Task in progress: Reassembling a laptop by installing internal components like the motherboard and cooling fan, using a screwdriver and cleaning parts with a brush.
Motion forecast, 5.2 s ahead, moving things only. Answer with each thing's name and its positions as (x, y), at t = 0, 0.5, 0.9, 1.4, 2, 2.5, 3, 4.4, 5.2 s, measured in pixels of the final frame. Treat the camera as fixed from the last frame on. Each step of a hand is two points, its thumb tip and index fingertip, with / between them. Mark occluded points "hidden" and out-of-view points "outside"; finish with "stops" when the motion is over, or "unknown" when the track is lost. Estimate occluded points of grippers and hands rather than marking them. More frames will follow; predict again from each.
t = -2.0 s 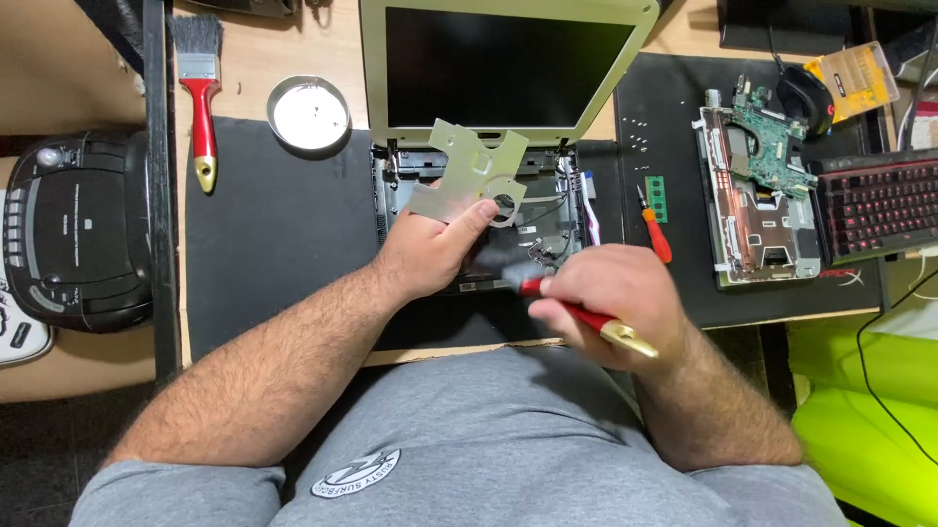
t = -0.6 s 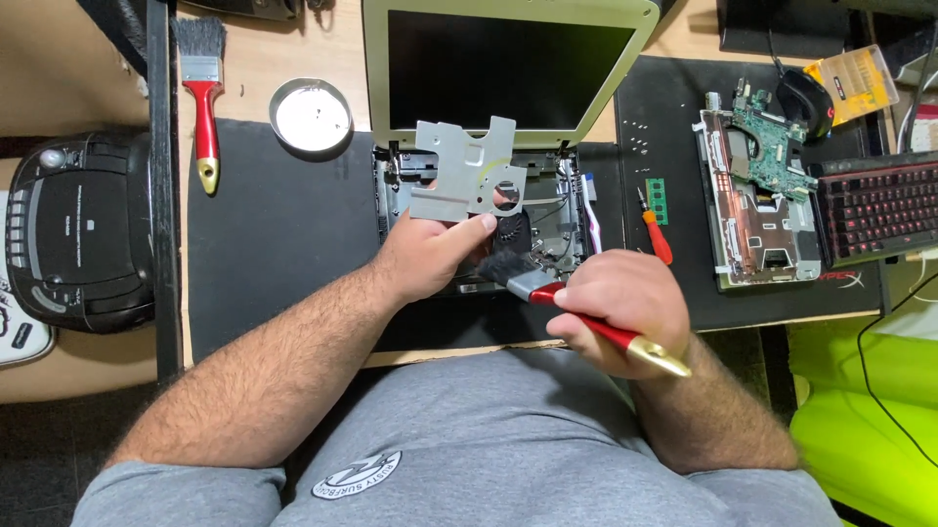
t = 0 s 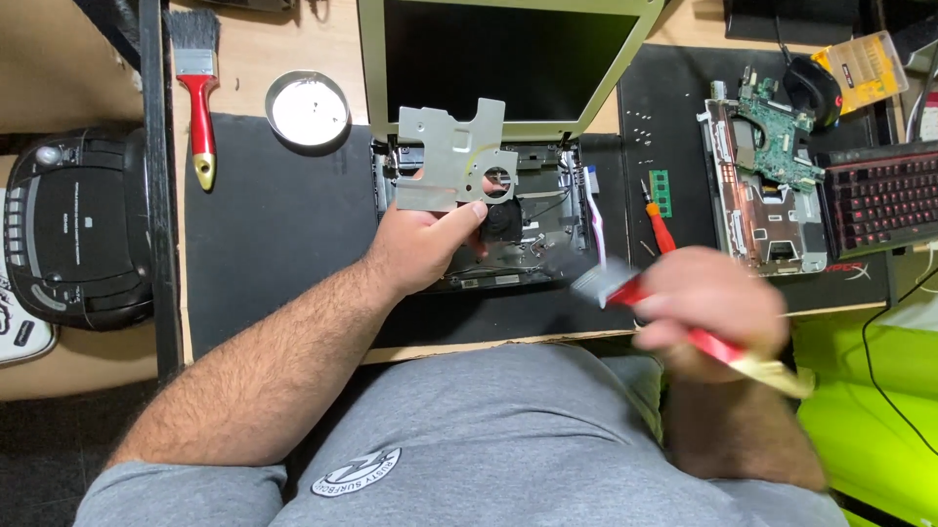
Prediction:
metal heatsink plate with cooling fan: (456, 158) (459, 162) (464, 164) (483, 172) (483, 174) (482, 174) (489, 182) (521, 260) (500, 251)
red-handled paintbrush: (667, 315) (634, 199) (612, 181) (604, 173) stops
left hand: (479, 207)/(497, 194) (478, 206)/(483, 185) (481, 212)/(487, 193) (497, 223)/(502, 198) (489, 187)/(507, 202) (492, 207)/(494, 185) (493, 218)/(496, 187) (494, 230)/(503, 193) (490, 220)/(503, 197)
right hand: (646, 342)/(638, 320) (629, 233)/(618, 214) (619, 219)/(597, 191) (556, 286)/(594, 187) (493, 256)/(535, 164) (513, 248)/(545, 173) (526, 243)/(556, 177) (530, 254)/(536, 262) (525, 218)/(514, 208)

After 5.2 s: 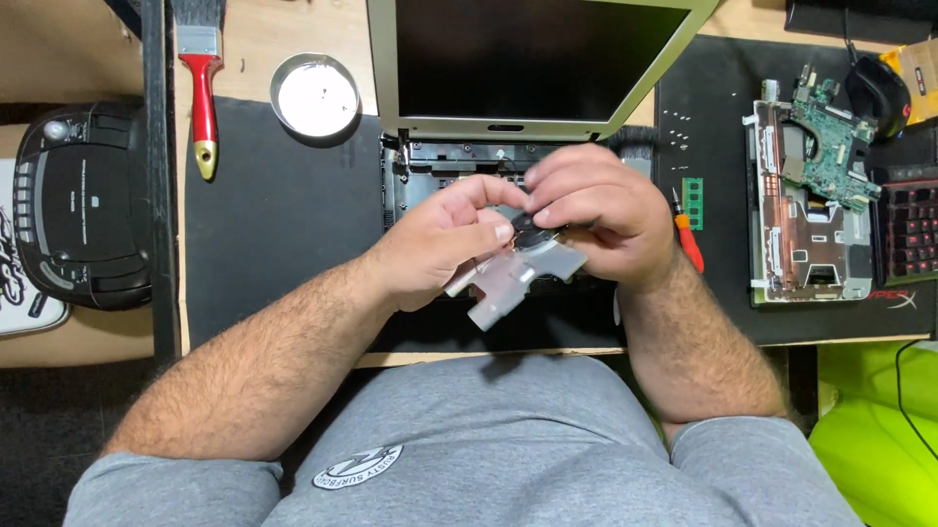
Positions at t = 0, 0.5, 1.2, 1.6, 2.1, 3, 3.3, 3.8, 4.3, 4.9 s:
metal heatsink plate with cooling fan: (516, 268) (497, 197) (484, 185) (305, 100) (386, 117) (407, 117) (407, 105) (463, 150) (466, 158) (478, 169)
left hand: (507, 231)/(524, 205) (532, 270)/(511, 225) (512, 209)/(514, 202) (360, 115)/(333, 91) (426, 142)/(421, 123) (434, 145)/(435, 135) (431, 140)/(439, 145) (480, 187)/(484, 175) (483, 191)/(487, 171) (484, 187)/(491, 178)
right hand: (546, 238)/(535, 224) (541, 208)/(554, 194) (510, 217)/(512, 207) (563, 158)/(565, 150) (468, 200)/(476, 196) (443, 188)/(468, 193) (491, 186)/(490, 191) (495, 187)/(499, 183) (498, 182)/(503, 186) (505, 187)/(545, 132)

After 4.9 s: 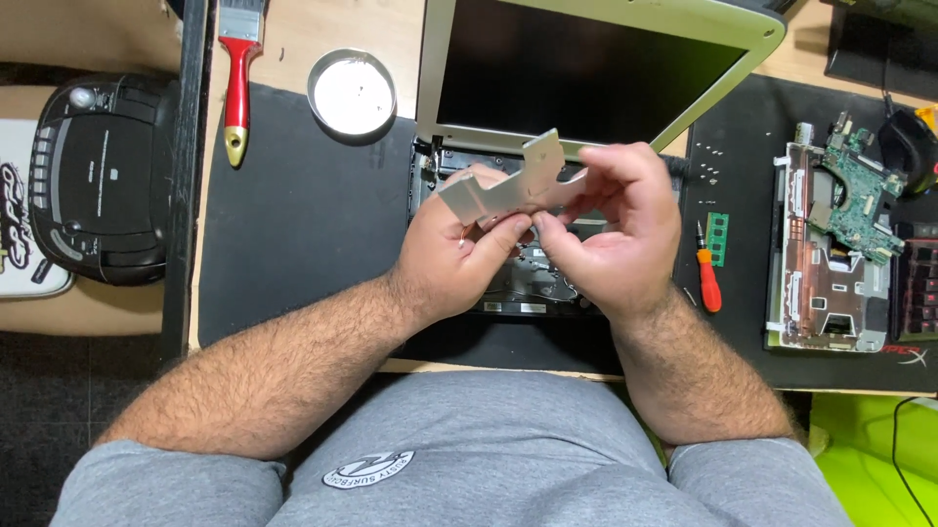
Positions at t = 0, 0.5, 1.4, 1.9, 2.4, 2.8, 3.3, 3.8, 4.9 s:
metal heatsink plate with cooling fan: (517, 186) (523, 297) (527, 237) (524, 217) (515, 188) (516, 180) (523, 190) stops
orange-red screwdriver: (708, 277) (708, 277) (708, 277) (708, 277) (708, 277) (708, 277) (744, 258) (712, 205) (606, 242)
left hand: (522, 205)/(531, 197) (541, 281)/(547, 253) (549, 236)/(540, 229) (551, 232)/(534, 228) (522, 228)/(518, 265) (526, 215)/(529, 242) (535, 222)/(538, 224) (532, 228)/(543, 230) (537, 246)/(539, 256)
right hand: (542, 206)/(591, 156) (554, 286)/(567, 256) (541, 241)/(548, 238) (549, 225)/(555, 241) (653, 202)/(647, 204) (755, 277)/(756, 260) (741, 281)/(752, 253) (705, 216)/(792, 178) (613, 255)/(650, 240)

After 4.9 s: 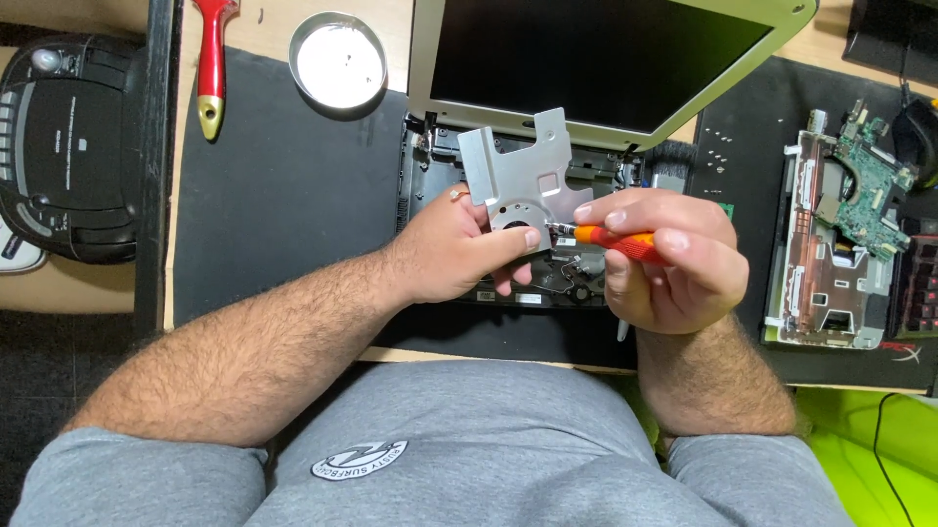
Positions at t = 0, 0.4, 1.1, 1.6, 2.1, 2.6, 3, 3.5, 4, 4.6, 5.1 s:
metal heatsink plate with cooling fan: (523, 180) (522, 179) (523, 188) (520, 181) (523, 183) (518, 174) (510, 165) (513, 171) (522, 176) (567, 135) (552, 156)
orange-red screwdriver: (613, 239) (610, 240) (593, 254) (582, 260) (581, 264) (590, 254) (595, 254) (594, 257) (693, 223) (653, 195) (642, 200)
left hand: (536, 236)/(538, 247) (537, 234)/(539, 243) (538, 249)/(544, 239) (538, 246)/(541, 226) (534, 246)/(544, 227) (535, 241)/(533, 232) (520, 235)/(523, 230) (530, 237)/(531, 233) (526, 259)/(494, 253) (528, 230)/(539, 150) (513, 215)/(524, 187)
right hand: (618, 251)/(662, 238) (616, 253)/(658, 244) (594, 258)/(619, 267) (581, 266)/(614, 275) (553, 291)/(600, 281) (566, 268)/(616, 263) (561, 250)/(584, 259) (564, 253)/(598, 268) (655, 206)/(688, 205) (596, 178)/(607, 161) (581, 190)/(593, 174)

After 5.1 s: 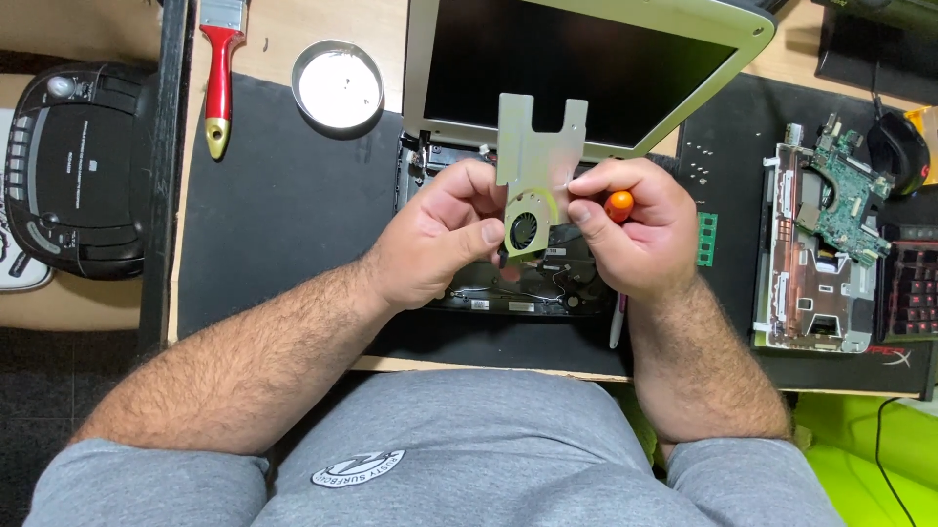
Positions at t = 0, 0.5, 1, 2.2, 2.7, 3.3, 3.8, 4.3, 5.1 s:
metal heatsink plate with cooling fan: (536, 168) (534, 170) (518, 151) (519, 155) (518, 155) (518, 155) (517, 162) (525, 174) (525, 186)
orange-red screwdriver: (619, 206) (669, 240) (578, 235) (568, 228) (569, 229) (568, 229) (567, 230) (572, 243) (570, 247)
left hand: (501, 223)/(511, 197) (524, 256)/(531, 189) (512, 237)/(511, 173) (513, 238)/(508, 188) (515, 239)/(509, 190) (513, 242)/(505, 189) (510, 243)/(501, 192) (514, 256)/(506, 198) (519, 261)/(506, 210)
right hand: (565, 200)/(576, 184) (702, 253)/(661, 230) (573, 242)/(597, 227) (570, 237)/(582, 224) (570, 235)/(584, 226) (572, 238)/(582, 233) (566, 243)/(576, 223) (562, 252)/(578, 230) (565, 252)/(564, 248)

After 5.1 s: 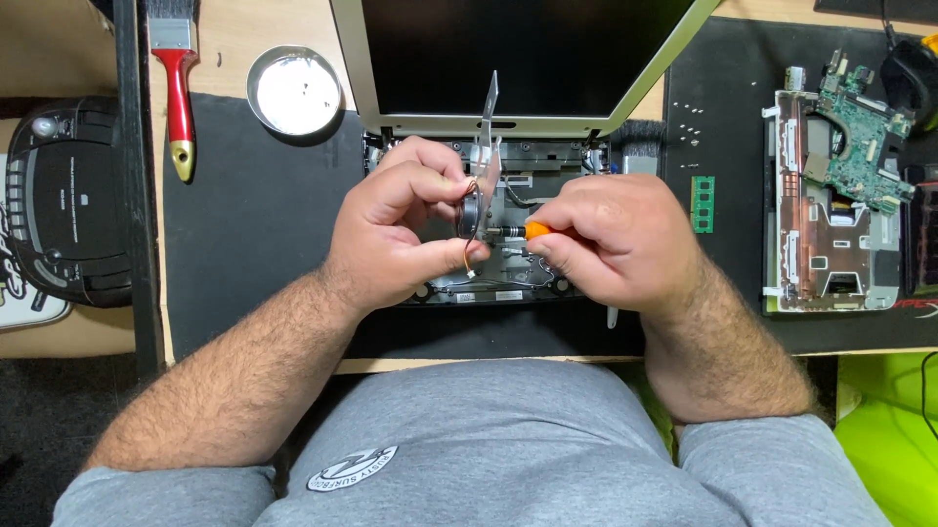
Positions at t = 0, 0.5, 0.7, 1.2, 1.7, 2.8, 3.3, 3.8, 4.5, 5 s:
metal heatsink plate with cooling fan: (482, 173) (488, 178) (479, 165) (502, 194) (504, 174) (500, 155) (476, 171) (461, 163) (448, 163) (448, 165)
orange-red screwdriver: (538, 231) (531, 237) (574, 227) (560, 196) (562, 188) (565, 181) (551, 190) (579, 214) (562, 241) (554, 247)
left hand: (488, 252)/(464, 200) (479, 241)/(468, 196) (478, 249)/(479, 191) (456, 275)/(505, 207) (490, 278)/(504, 191) (483, 233)/(495, 181) (490, 243)/(490, 258) (486, 233)/(496, 246) (483, 219)/(474, 235) (487, 210)/(476, 229)
right hand: (532, 237)/(533, 233) (533, 235)/(538, 251) (541, 251)/(560, 237) (532, 207)/(555, 220) (534, 204)/(541, 209) (528, 182)/(544, 187) (516, 191)/(529, 180) (562, 231)/(588, 221) (549, 256)/(565, 239) (531, 260)/(549, 242)

